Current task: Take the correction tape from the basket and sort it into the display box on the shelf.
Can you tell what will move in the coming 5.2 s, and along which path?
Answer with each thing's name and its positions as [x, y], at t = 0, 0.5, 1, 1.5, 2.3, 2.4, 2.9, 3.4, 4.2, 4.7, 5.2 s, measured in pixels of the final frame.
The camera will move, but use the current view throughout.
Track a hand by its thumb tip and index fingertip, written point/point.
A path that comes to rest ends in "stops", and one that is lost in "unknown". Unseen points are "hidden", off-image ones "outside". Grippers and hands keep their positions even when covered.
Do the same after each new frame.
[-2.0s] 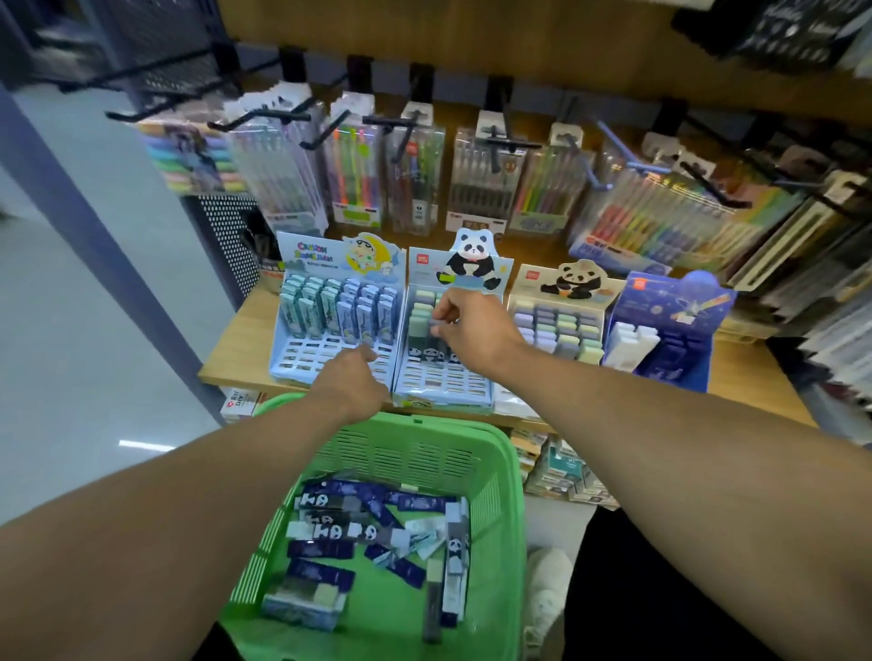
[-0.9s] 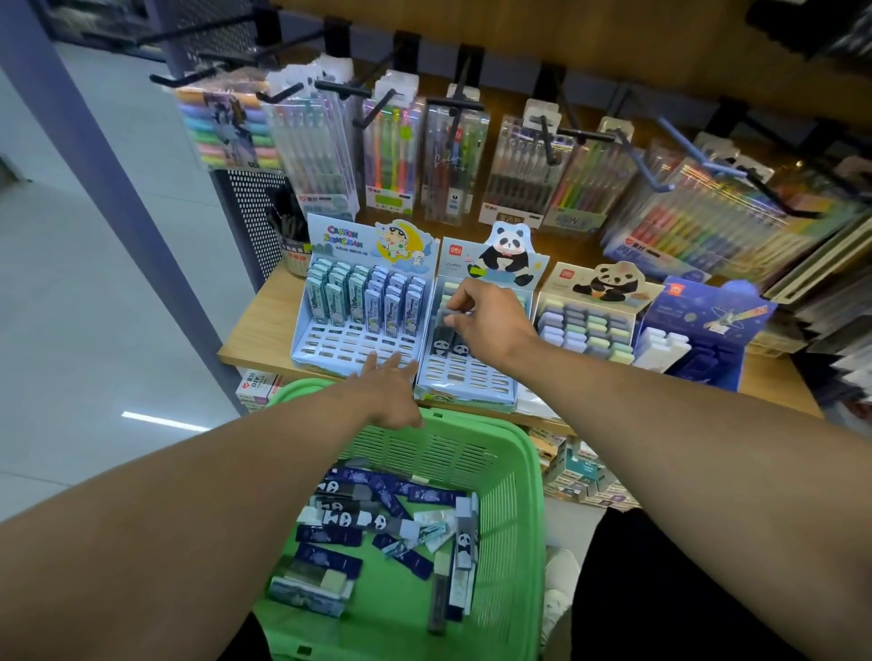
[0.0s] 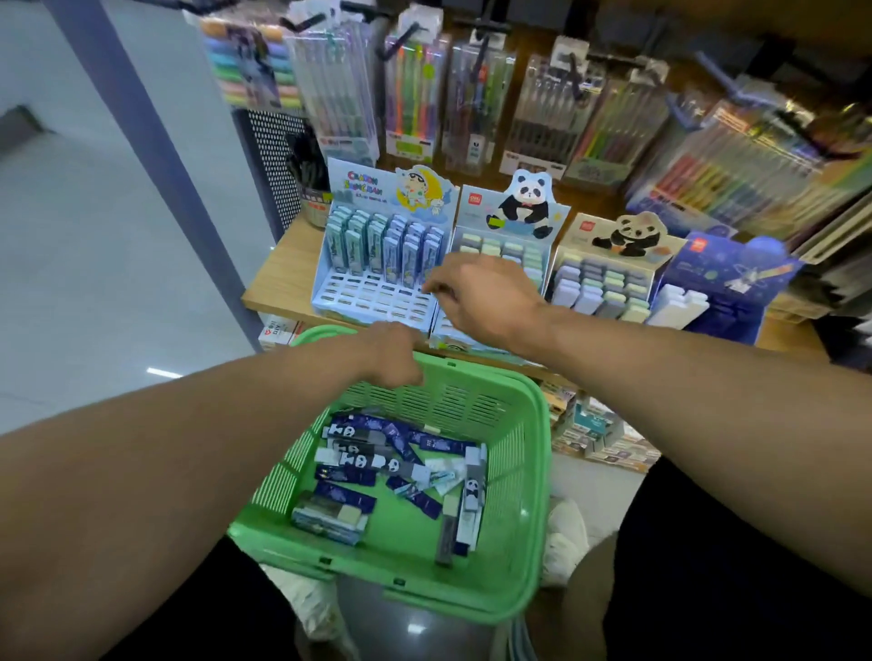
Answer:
dark blue correction tape: hidden hidden hidden hidden hidden hidden [414, 533] [442, 451] [775, 410] [735, 353] [703, 341]
bunch of panda correction tapes: hidden hidden hidden hidden [353, 456] [355, 450] [333, 433] [348, 427] [632, 361] [639, 351] [629, 382]
left hand: [425, 373]/[427, 333] [343, 509]/[344, 488] unknown
right hand: [443, 287]/[425, 286] [420, 438]/[412, 434] [374, 461]/[364, 410] [367, 476]/[361, 437] [364, 491]/[369, 454] [366, 491]/[374, 458] [377, 510]/[377, 485] [412, 418]/[418, 411] [715, 356]/[678, 352] [738, 357]/[755, 349] [702, 338]/[709, 335]

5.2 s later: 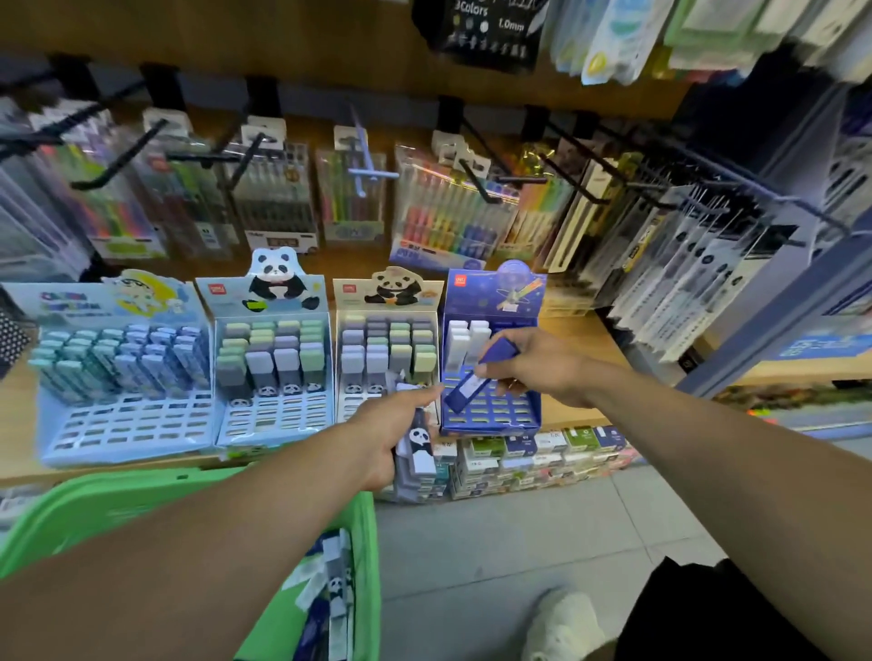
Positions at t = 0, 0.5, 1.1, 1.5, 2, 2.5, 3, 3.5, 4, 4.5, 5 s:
dark blue correction tape: [480, 373] [460, 366] [530, 361] [522, 355] [523, 352] [520, 350] hidden hidden hidden hidden hidden
bunch of panda correction tapes: [414, 442] [406, 438] [413, 450] [416, 453] [417, 447] [415, 439] [420, 428] [396, 426] [370, 418] [361, 424] [338, 419]
lavender panda correction tape: hidden hidden hidden hidden hidden hidden hidden [423, 408] [440, 367] [481, 347] [414, 368]
left hand: [448, 384]/[441, 407] [438, 375]/[437, 395] [448, 386]/[445, 410] [450, 389]/[451, 411] [449, 391]/[451, 408] [439, 394]/[438, 405] [438, 378]/[443, 389] [426, 362]/[421, 385] [395, 376]/[393, 390] [374, 380]/[379, 390] [326, 370]/[336, 377]
right hand: [478, 371]/[483, 366] [467, 324]/[474, 343] [525, 345]/[534, 340] [534, 350]/[533, 347] [546, 336]/[535, 329] [552, 344]/[528, 328] [476, 334]/[484, 338] [419, 420]/[420, 391] [433, 358]/[439, 331] [485, 329]/[477, 324] [414, 354]/[415, 343]

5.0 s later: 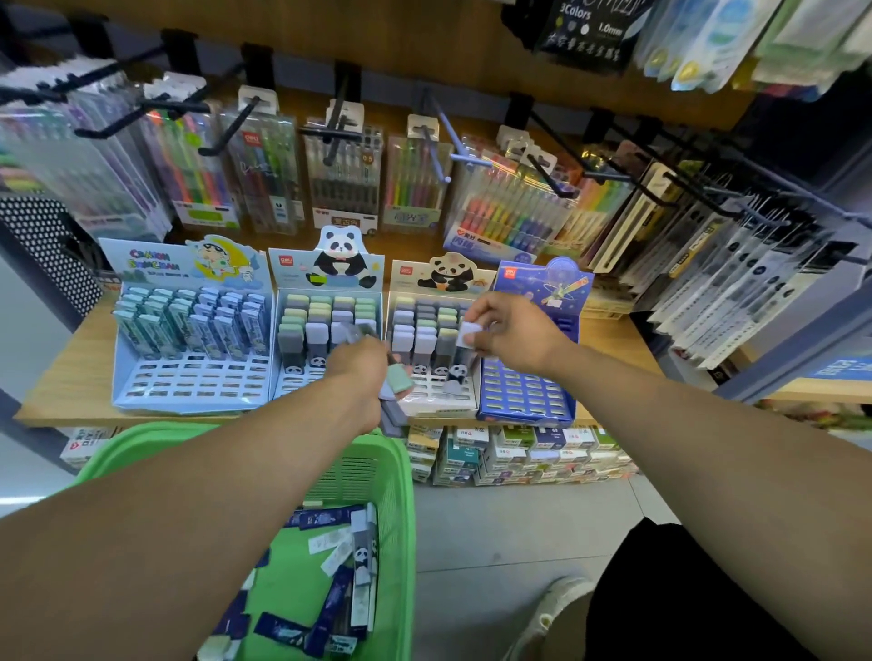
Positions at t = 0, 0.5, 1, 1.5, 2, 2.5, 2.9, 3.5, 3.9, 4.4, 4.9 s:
bunch of panda correction tapes: [390, 393] [321, 399] [267, 414] [271, 403] [282, 398] [366, 387] [376, 395] [327, 414] [306, 411] [294, 407] [312, 387]
lavender panda correction tape: [463, 352] [367, 342] [325, 349] [319, 343] stops
green panda correction tape: hidden hidden hidden [284, 363] [303, 355] [391, 298] [436, 330] [366, 349] [342, 352] [343, 350] [336, 349]
lavender panda correction tape: hidden hidden hidden hidden hidden hidden hidden hidden hidden [302, 379] [319, 362]
left hand: [382, 346]/[391, 353] [286, 349]/[308, 359] [228, 363]/[249, 375] [271, 340]/[272, 354] [294, 330]/[298, 347] [364, 309]/[378, 340] [373, 344]/[391, 354] [315, 383]/[327, 386] [292, 384]/[299, 385] [295, 368]/[303, 372] [309, 350]/[319, 356]
right hand: [465, 338]/[468, 328] [368, 328]/[371, 318] [345, 336]/[332, 335] [351, 338]/[324, 330] [331, 362]/[304, 322] [396, 289]/[395, 285] [443, 301]/[435, 292] [376, 342]/[378, 332] [352, 336]/[349, 331] [370, 330]/[349, 324] [348, 354]/[320, 336]

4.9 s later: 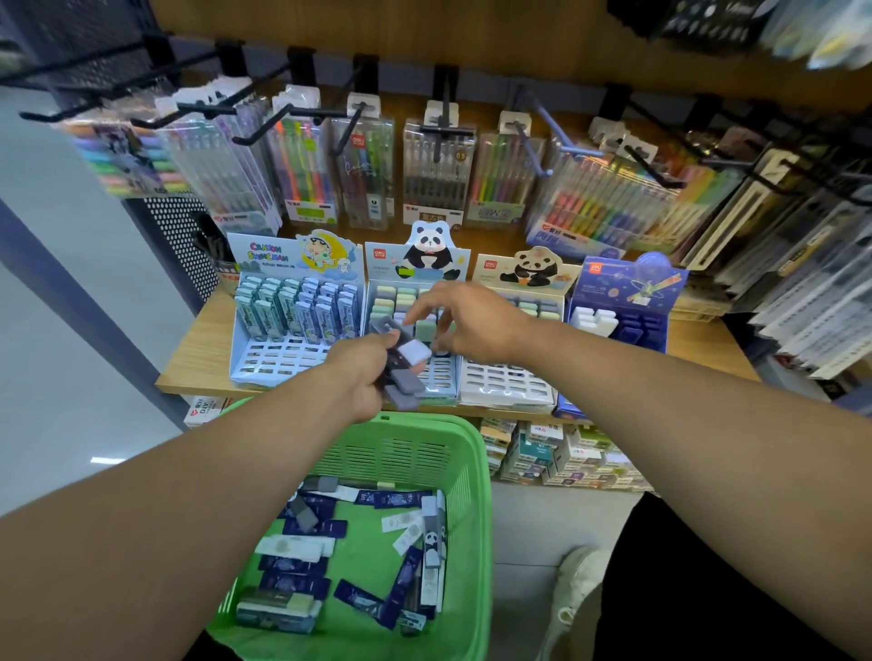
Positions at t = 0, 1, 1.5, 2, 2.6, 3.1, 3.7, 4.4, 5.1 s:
bunch of panda correction tapes: [402, 371] [421, 391] [399, 385] [393, 379] [387, 374] hidden hidden hidden hidden
lavender panda correction tape: [410, 348] [471, 329] [448, 341] [448, 340] [445, 347] stops
grey panda correction tape: hidden hidden hidden [405, 361] [403, 339] [457, 309] [403, 336] [378, 340] [379, 345]
grey panda correction tape: hidden hidden hidden hidden hidden [411, 378] [340, 365] [325, 328] [326, 331]
left hand: [401, 337]/[409, 343] [420, 367]/[422, 362] [405, 350]/[408, 355] [399, 353]/[402, 353] [400, 331]/[407, 341] [406, 358]/[404, 336] [337, 338]/[348, 342] [326, 288]/[346, 329] [329, 320]/[338, 331]
right hand: [437, 342]/[411, 323] [472, 312]/[476, 307] [451, 327]/[451, 321] [454, 320]/[449, 317] [439, 324]/[425, 297] [455, 321]/[456, 301] [404, 318]/[404, 309] [386, 323]/[384, 317] [383, 331]/[375, 330]

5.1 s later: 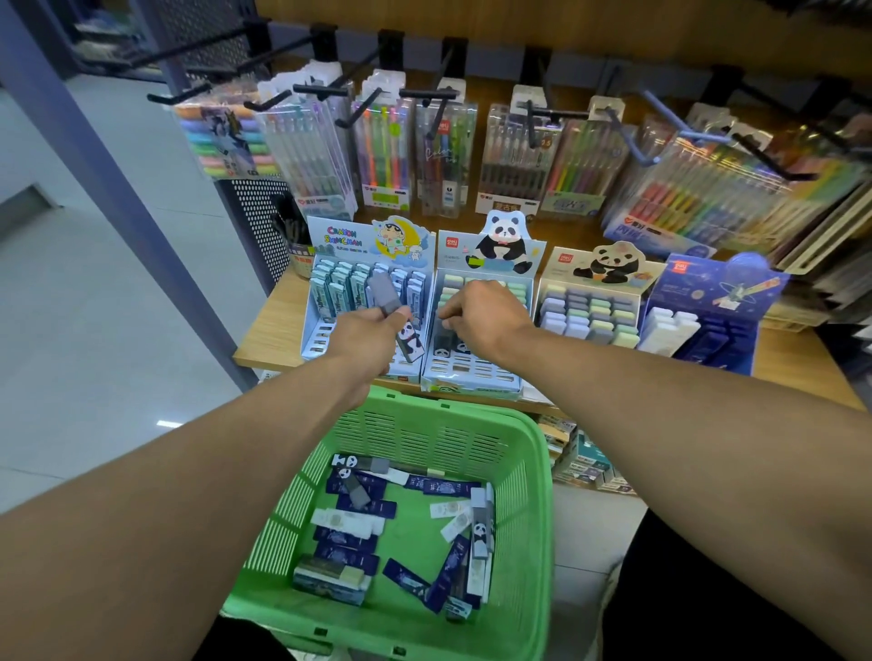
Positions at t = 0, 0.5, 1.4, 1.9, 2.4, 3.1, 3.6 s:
grey panda correction tape: [396, 316] [456, 323] [469, 334] [464, 338] [469, 331] stops
left hand: [403, 306]/[409, 317] [460, 328]/[457, 331] [450, 378]/[447, 303] [459, 388]/[458, 308] [471, 386]/[468, 308] [393, 562]/[386, 511] [383, 604]/[375, 585]
right hand: [451, 320]/[442, 318] [454, 300]/[458, 290] [473, 320]/[470, 318] [481, 321]/[472, 321] [546, 299]/[519, 287] [507, 429]/[473, 425] [439, 574]/[457, 548]

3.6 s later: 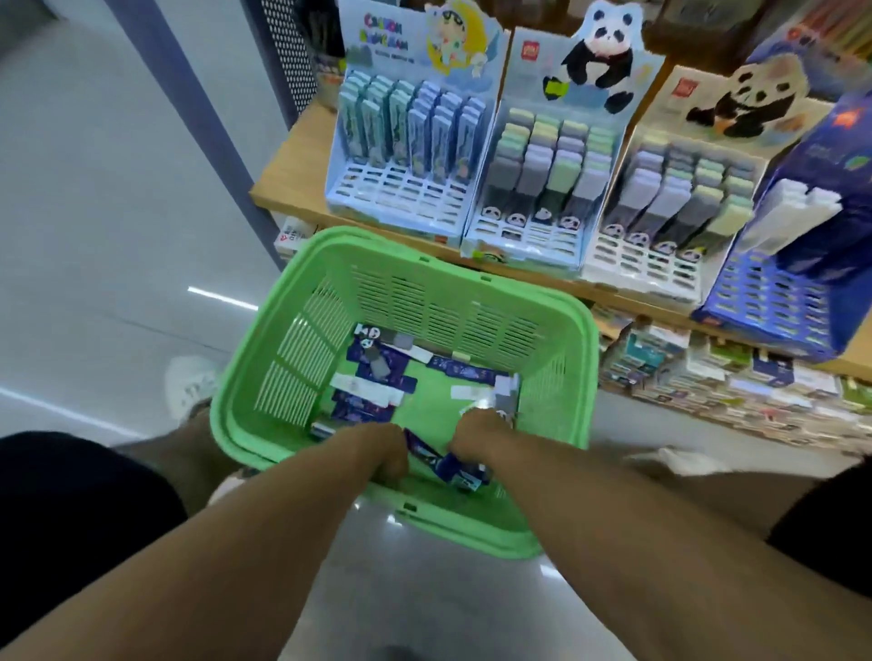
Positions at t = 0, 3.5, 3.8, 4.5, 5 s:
bunch of blue and white correction tapes: [443, 463] [407, 457] [401, 457] [430, 386] [495, 262]
left hand: [396, 464]/[389, 448] [381, 456]/[382, 447] [379, 455]/[368, 450] [446, 353]/[436, 390] [539, 226]/[540, 253]
right hand: [452, 448]/[472, 429] [415, 478]/[422, 447] [406, 476]/[418, 455] [411, 410]/[422, 399] [497, 272]/[487, 282]

